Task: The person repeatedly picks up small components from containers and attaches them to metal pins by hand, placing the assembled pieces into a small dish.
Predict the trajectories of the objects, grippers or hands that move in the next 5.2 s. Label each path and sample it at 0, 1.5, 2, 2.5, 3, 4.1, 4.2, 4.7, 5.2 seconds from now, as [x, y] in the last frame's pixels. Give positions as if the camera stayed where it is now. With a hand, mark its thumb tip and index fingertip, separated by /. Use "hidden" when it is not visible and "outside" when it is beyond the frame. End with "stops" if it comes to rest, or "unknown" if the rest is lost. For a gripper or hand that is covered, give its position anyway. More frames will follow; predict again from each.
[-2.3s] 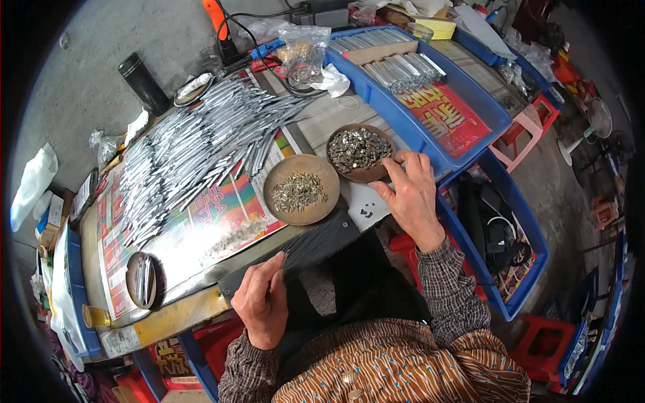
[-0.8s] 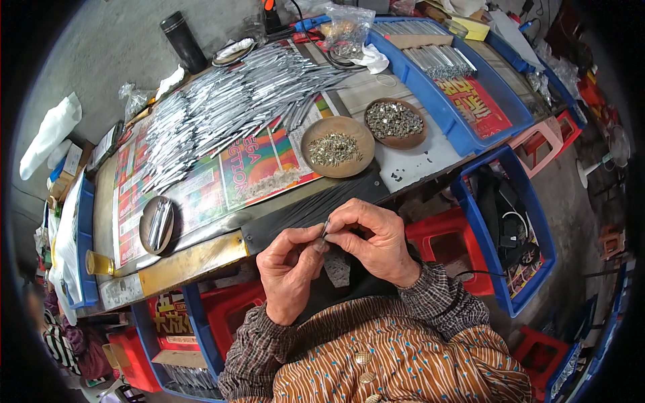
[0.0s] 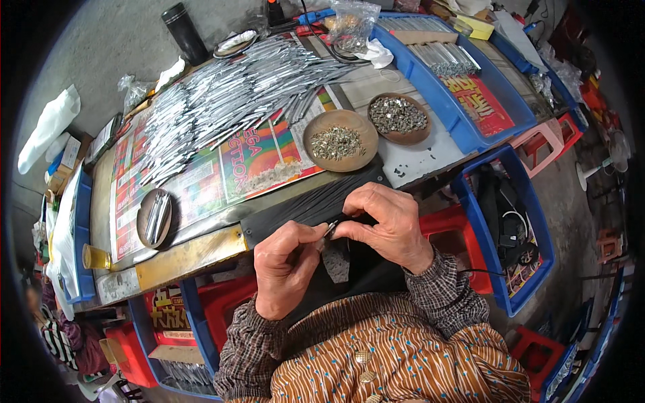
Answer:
silver metal pin: [329, 232] [319, 222] [321, 221] [315, 226] [298, 241] [244, 248] [258, 252] [291, 252] [267, 250]
small silver cap: [334, 225] [322, 215] [324, 214] hidden hidden hidden hidden hidden hidden
left hand: [313, 240]/[322, 230] [314, 232]/[314, 221] [317, 234]/[317, 221] [310, 241]/[312, 228] [284, 253]/[288, 241] [238, 257]/[237, 255] [251, 263]/[251, 257] [286, 268]/[285, 253] [253, 259]/[252, 254]
right hand: [334, 228]/[348, 207] [326, 226]/[330, 215] [323, 221]/[330, 209] [319, 218]/[325, 177] [314, 209]/[322, 177] [303, 234]/[304, 227] [287, 249]/[289, 241] [284, 260]/[297, 250] [281, 254]/[297, 248]

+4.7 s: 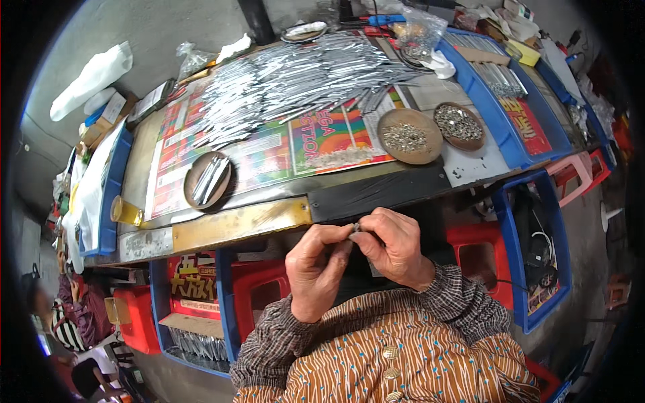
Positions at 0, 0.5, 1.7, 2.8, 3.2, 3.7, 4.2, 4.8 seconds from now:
silver metal pin: [355, 230] [330, 225] hidden hidden hidden hidden hidden hidden
silver metal pin: hidden hidden hidden hidden [308, 116] [326, 140] [379, 213] [378, 219]
small brass clip: hidden hidden hidden hidden [407, 167] [407, 182] [387, 204] [385, 210]
left hand: [344, 245]/[348, 230] [312, 233]/[315, 226] [197, 176]/[198, 168] [295, 121]/[295, 119] [296, 121]/[292, 119] [314, 153]/[312, 150] [374, 230]/[374, 211] [374, 237]/[374, 215]
right hand: [348, 235]/[362, 227] [346, 230]/[362, 226] [414, 172]/[422, 151] [410, 168]/[414, 165] [411, 170]/[415, 161] [411, 186]/[416, 179] [391, 208]/[392, 201] [389, 213]/[392, 203]

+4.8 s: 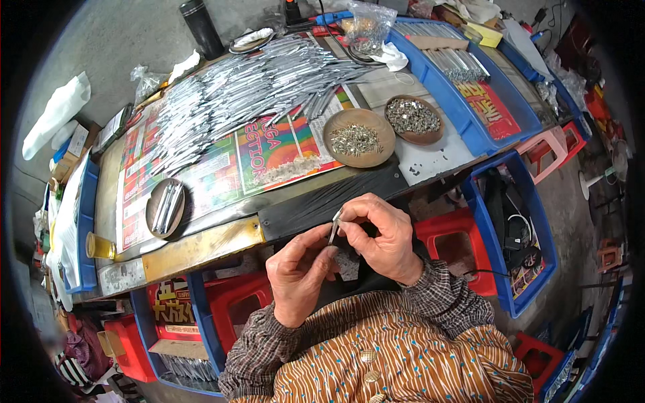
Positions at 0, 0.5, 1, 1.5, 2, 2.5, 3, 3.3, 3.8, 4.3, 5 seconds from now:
silver metal pin: [334, 230] [336, 228] [338, 225] [323, 205] [321, 206] [330, 214] [336, 224] [336, 227] [336, 227] [339, 228] [333, 225]
small silver cap: hidden hidden hidden hidden hidden [372, 180] [339, 218] [339, 220] [340, 220] [342, 224] [335, 221]
left hand: [332, 248]/[329, 226] [332, 249]/[331, 226] [334, 233]/[337, 214] [308, 221]/[317, 207] [307, 221]/[315, 210] [323, 225]/[327, 215] [329, 235]/[332, 222] [329, 238]/[332, 224] [329, 238]/[332, 226] [321, 243]/[328, 233] [323, 237]/[326, 224]
right hand: [343, 222]/[345, 213] [343, 222]/[345, 214] [345, 220]/[340, 211] [416, 152]/[421, 136] [409, 152]/[417, 136] [380, 182]/[380, 176] [343, 229]/[344, 220] [341, 232]/[343, 225] [343, 227]/[353, 213] [348, 234]/[353, 216] [342, 233]/[343, 222]

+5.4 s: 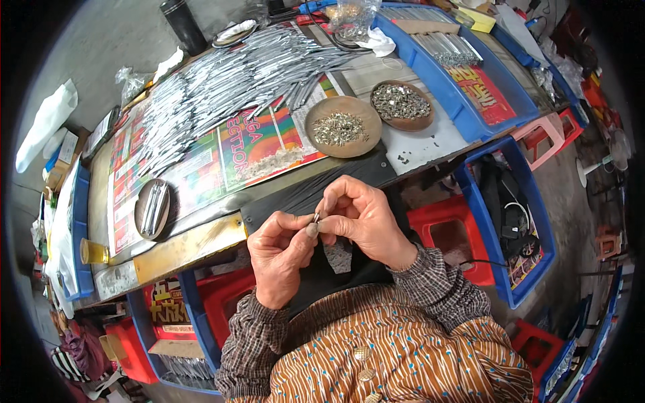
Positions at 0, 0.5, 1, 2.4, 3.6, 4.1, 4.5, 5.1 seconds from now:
silver metal pin: [315, 220] [315, 216] [317, 216] [216, 244] [286, 240] [242, 230] [161, 200] [160, 194]
left hand: [312, 227]/[311, 223] [309, 225]/[308, 216] [311, 225]/[311, 216] [209, 254]/[211, 248] [280, 253]/[282, 240] [236, 244]/[237, 235] [159, 210]/[158, 203] [156, 203]/[156, 198]
right hand: [321, 220]/[326, 212] [322, 223]/[325, 211] [320, 214]/[327, 207] [318, 197]/[320, 178] [283, 252]/[293, 238] [291, 249]/[306, 240] [307, 230]/[320, 222] [356, 178]/[365, 173]

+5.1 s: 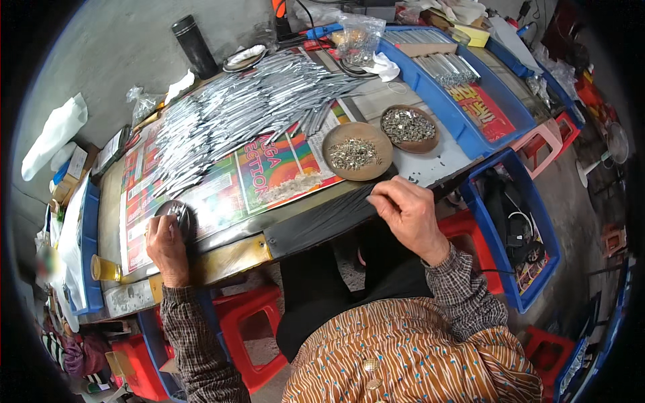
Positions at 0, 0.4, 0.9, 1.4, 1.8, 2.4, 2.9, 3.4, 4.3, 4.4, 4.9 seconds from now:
silver metal pin: hidden hidden hidden hidden hidden hidden [312, 114] [337, 148] [341, 220] stops
small brass clip: hidden hidden hidden hidden [365, 182] [371, 181] [376, 178] [375, 183] [346, 219] stops
left hand: [171, 223]/[171, 218] [194, 222]/[193, 214] [228, 219]/[228, 210] [259, 191]/[260, 182] [285, 145]/[284, 140] [301, 116]/[305, 109] [302, 113]/[307, 106] [328, 155]/[329, 145] [334, 231]/[340, 216] stops
right hand: [370, 199]/[379, 194] [381, 181]/[387, 159] [376, 186]/[380, 163] [373, 183]/[373, 173] [372, 183]/[375, 176] [376, 184]/[382, 178] [379, 180]/[387, 177] [381, 186]/[383, 180] [352, 223]/[355, 212] stops

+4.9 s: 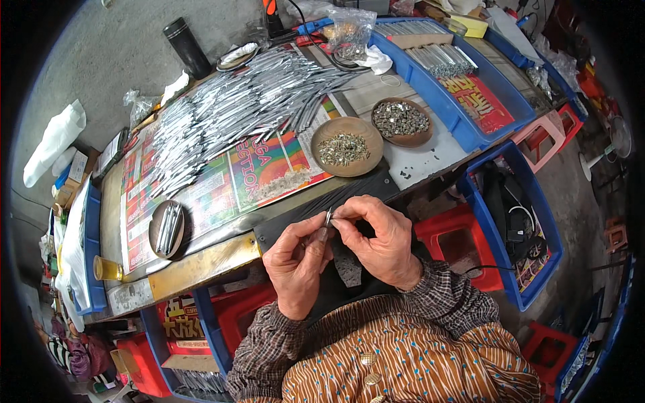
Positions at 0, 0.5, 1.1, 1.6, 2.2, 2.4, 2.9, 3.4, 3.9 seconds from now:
silver metal pin: [328, 221] [331, 223] [337, 226] [336, 211] [329, 210] [329, 211] [332, 220] [334, 229] [334, 231]
left hand: [321, 232]/[323, 216] [326, 234]/[328, 217] [334, 233]/[334, 214] [325, 224]/[331, 209] [319, 222]/[322, 212] [318, 221]/[320, 214] [326, 232]/[326, 220] [330, 241]/[329, 227] [330, 242]/[329, 227]
right hand: [338, 221]/[342, 209] [338, 221]/[345, 205] [344, 218]/[338, 211] [391, 178]/[393, 168] [404, 156]/[412, 137] [408, 153]/[411, 141] [353, 217]/[354, 209] [340, 234]/[341, 224] [340, 235]/[343, 225]

